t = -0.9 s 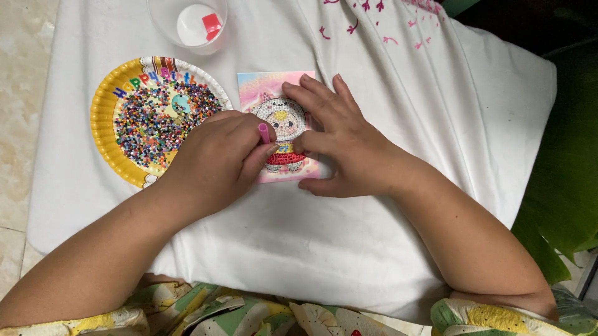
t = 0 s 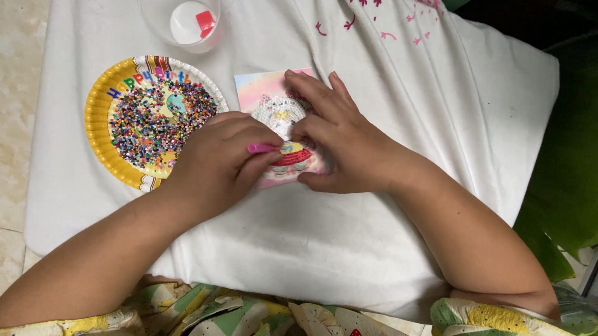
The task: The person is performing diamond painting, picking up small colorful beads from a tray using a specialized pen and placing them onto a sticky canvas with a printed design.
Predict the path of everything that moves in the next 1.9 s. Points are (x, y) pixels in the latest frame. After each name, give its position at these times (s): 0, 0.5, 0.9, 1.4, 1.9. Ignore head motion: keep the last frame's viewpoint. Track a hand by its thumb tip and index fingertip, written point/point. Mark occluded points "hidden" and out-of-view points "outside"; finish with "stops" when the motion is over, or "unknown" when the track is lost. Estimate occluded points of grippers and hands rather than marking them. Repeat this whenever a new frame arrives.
pink diamond painting pen: (263, 148) (275, 171) (278, 182) (280, 186) (169, 135)
left hand: (279, 150)/(277, 148) (296, 167)/(302, 157) (299, 166)/(303, 165) (296, 160)/(306, 160) (210, 119)/(218, 113)
right hand: (300, 178)/(299, 143) (295, 177)/(308, 138) (301, 177)/(308, 138) (302, 179)/(309, 138) (304, 180)/(301, 123)

